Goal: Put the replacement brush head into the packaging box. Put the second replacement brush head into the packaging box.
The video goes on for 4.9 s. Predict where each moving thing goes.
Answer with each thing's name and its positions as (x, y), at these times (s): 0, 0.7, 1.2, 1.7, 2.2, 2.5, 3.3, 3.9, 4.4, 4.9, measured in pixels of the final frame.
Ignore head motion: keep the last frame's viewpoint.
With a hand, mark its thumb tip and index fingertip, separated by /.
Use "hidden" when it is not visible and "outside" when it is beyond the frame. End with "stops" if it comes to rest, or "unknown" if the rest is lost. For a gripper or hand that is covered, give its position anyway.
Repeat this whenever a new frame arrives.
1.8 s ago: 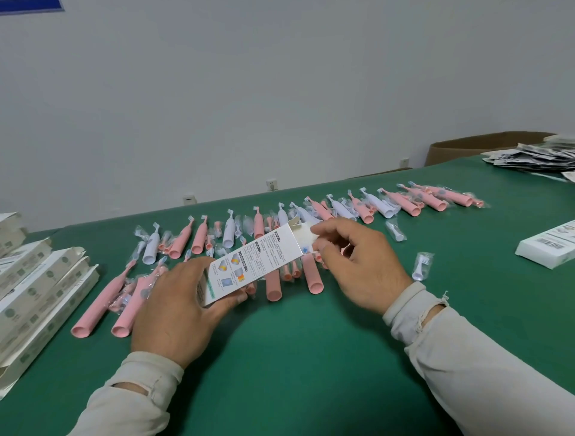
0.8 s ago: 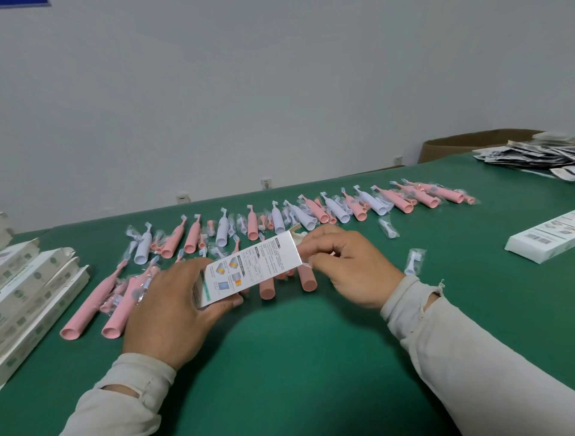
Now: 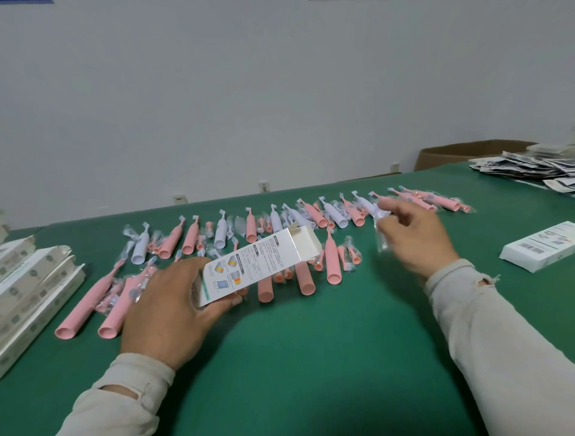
wrapped white brush head: (382, 230) (316, 230) (307, 237) hidden hidden hidden hidden hidden hidden hidden
wrapped white brush head: (386, 234) (386, 234) (386, 234) (386, 234) (386, 234) (382, 240) (322, 221) (295, 240) hidden hidden
right hand: (378, 220)/(374, 203) (321, 232)/(332, 218) (313, 236)/(315, 235) (307, 249)/(293, 250) (395, 238)/(390, 223) (389, 245)/(387, 251) (320, 224)/(334, 211) (309, 237)/(304, 238) (312, 258)/(297, 252) (308, 255)/(297, 233)

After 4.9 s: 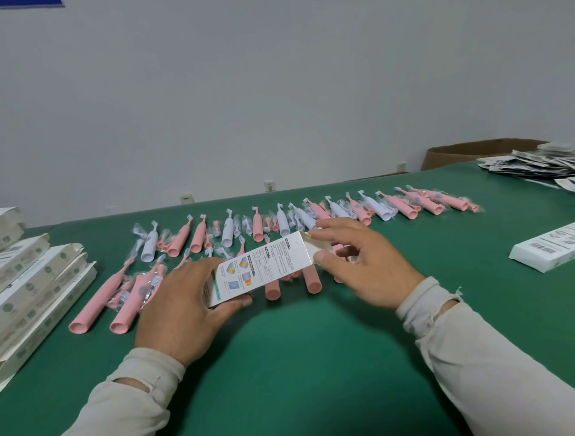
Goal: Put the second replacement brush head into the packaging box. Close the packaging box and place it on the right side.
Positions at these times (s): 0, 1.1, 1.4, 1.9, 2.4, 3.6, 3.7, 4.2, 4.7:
white toothbrush packaging box: (260, 268) (257, 262) (255, 262) (255, 265) (287, 263) outside outside outside hidden
left hand: (249, 298)/(230, 266) (247, 291)/(226, 261) (248, 291)/(225, 262) (247, 292)/(226, 263) (266, 307)/(259, 270) (282, 302)/(290, 286) (283, 306)/(291, 288) (286, 296)/(289, 288) (194, 295)/(196, 289)
right hand: (315, 253)/(305, 231) (310, 241)/(311, 210) (307, 242)/(302, 234) (308, 245)/(305, 245) (318, 234)/(333, 220) (574, 292)/outside outside (465, 258)/(473, 235) (237, 294)/(232, 287)

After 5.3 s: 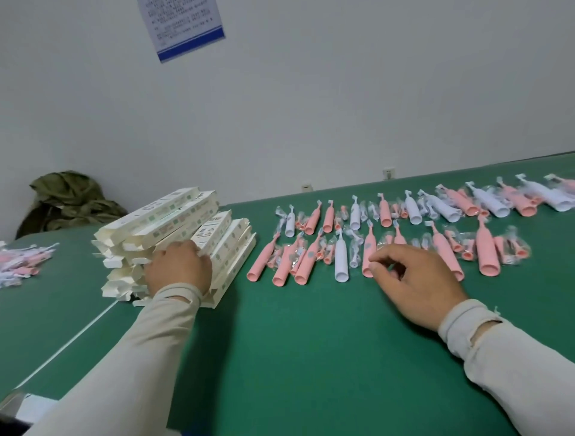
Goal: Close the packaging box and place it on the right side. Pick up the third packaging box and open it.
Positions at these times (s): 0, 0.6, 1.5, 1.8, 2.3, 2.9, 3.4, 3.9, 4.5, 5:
white Wisdent packaging box: (204, 235) (207, 231) (378, 233) (312, 241) (301, 235) (306, 245) (311, 241) (324, 210) (360, 243) (365, 245)
left hand: (199, 252)/(193, 254) (200, 237)/(194, 232) (350, 211)/(354, 212) (305, 216)/(340, 216) (308, 223)/(332, 224) (312, 227)/(349, 239) (319, 226)/(349, 234) (362, 242)/(339, 229) (346, 271)/(329, 240) (358, 283)/(353, 247)
right hand: (371, 264)/(367, 265) (373, 261)/(370, 268) (390, 236)/(368, 236) (368, 247)/(359, 267) (353, 275)/(360, 272) (349, 284)/(347, 267) (360, 267)/(356, 263) (383, 252)/(384, 250) (428, 229)/(421, 222) (437, 234)/(413, 207)

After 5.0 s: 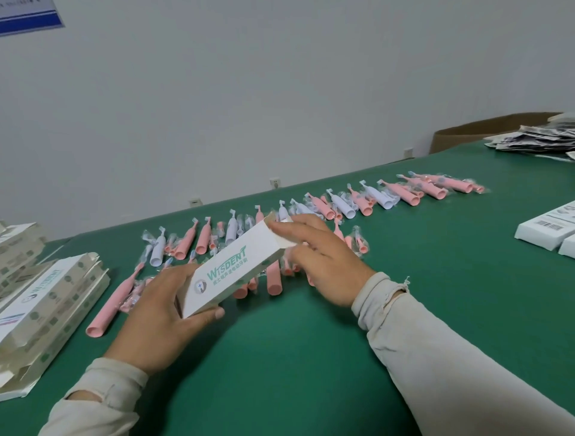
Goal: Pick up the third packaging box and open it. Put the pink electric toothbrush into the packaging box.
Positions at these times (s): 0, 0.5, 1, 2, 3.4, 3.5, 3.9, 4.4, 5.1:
white Wisdent packaging box: (235, 264) (231, 268) (227, 277) (226, 263) (238, 270) (234, 270) (235, 270) (231, 271) (235, 276)
pink electric toothbrush: (339, 233) (339, 233) (339, 233) (348, 257) (332, 202) (332, 211) (320, 227) (291, 248) (286, 263)
left hand: (223, 312)/(213, 273) (211, 301)/(205, 263) (228, 309)/(211, 272) (219, 291)/(197, 261) (230, 298)/(207, 265) (230, 297)/(207, 264) (229, 298)/(208, 263) (226, 296)/(202, 268) (229, 303)/(207, 268)
right hand: (286, 248)/(266, 222) (290, 241)/(276, 234) (271, 261)/(255, 228) (352, 253)/(335, 253) (319, 218)/(318, 214) (308, 223)/(311, 218) (291, 240)/(295, 244) (329, 217)/(324, 221) (297, 262)/(286, 255)

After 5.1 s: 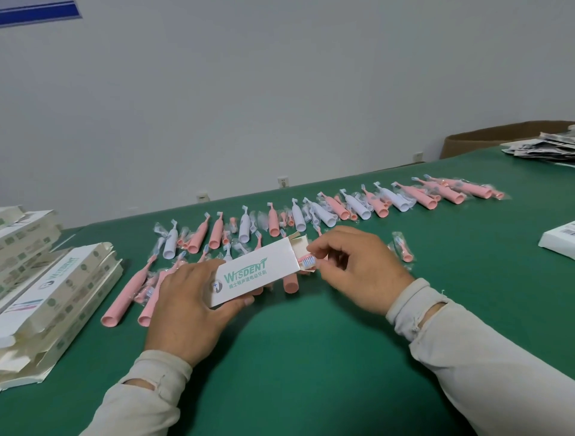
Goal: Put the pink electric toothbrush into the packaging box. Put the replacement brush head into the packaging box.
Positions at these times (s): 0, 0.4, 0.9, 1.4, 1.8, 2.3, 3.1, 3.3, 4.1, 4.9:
white Wisdent packaging box: (254, 271) (259, 272) (257, 271) (261, 268) (262, 267) (263, 270) (265, 274) (266, 274) (263, 272) (261, 270)
wrapped pink brush head: (402, 248) (402, 248) (402, 248) (378, 224) (360, 207) (343, 228) (316, 249) (309, 250) hidden hidden
wrapped pink brush head: hidden hidden (406, 265) (406, 265) (406, 265) (406, 265) (406, 265) (406, 265) (406, 265) (318, 252)
left hand: (249, 299)/(225, 263) (255, 300)/(234, 265) (254, 299)/(230, 263) (256, 299)/(235, 264) (256, 298)/(234, 262) (255, 299)/(234, 265) (259, 301)/(237, 265) (260, 302)/(237, 266) (257, 298)/(235, 265) (255, 296)/(231, 265)
right hand: (318, 260)/(307, 253) (305, 263)/(298, 259) (312, 263)/(292, 262) (396, 251)/(400, 254) (360, 214)/(361, 190) (339, 230)/(324, 206) (318, 231)/(318, 237) (309, 246)/(310, 252) (405, 243)/(409, 240) (321, 247)/(321, 248)

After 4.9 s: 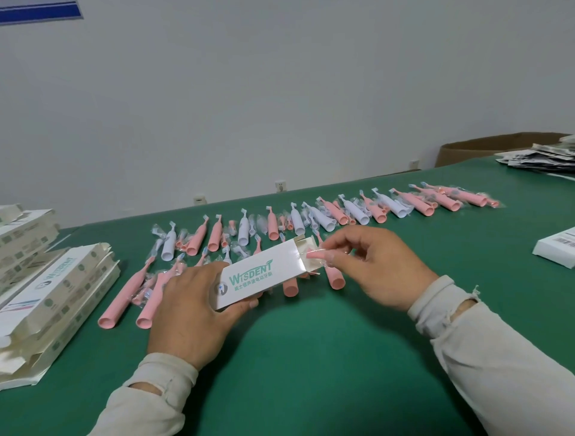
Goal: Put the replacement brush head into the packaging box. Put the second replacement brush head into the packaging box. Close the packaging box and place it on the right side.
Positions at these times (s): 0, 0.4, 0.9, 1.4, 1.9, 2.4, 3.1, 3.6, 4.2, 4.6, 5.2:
white Wisdent packaging box: (261, 273) (266, 277) (268, 280) (268, 281) (268, 280) (266, 279) (267, 276) (270, 265) (307, 256) (547, 191) outside
left hand: (255, 299)/(232, 267) (258, 304)/(235, 269) (259, 306)/(237, 268) (263, 309)/(244, 272) (260, 307)/(241, 271) (261, 306)/(241, 272) (261, 303)/(237, 268) (250, 306)/(242, 260) (290, 298)/(262, 253) (294, 310)/(294, 289) (295, 303)/(290, 289)
right hand: (322, 251)/(322, 252) (334, 258)/(317, 249) (314, 255)/(312, 256) (322, 275)/(313, 265) (320, 274)/(304, 243) (308, 264)/(298, 248) (309, 258)/(309, 257) (309, 258)/(305, 225) (294, 281)/(282, 269) (565, 205)/(559, 184) (572, 246)/outside

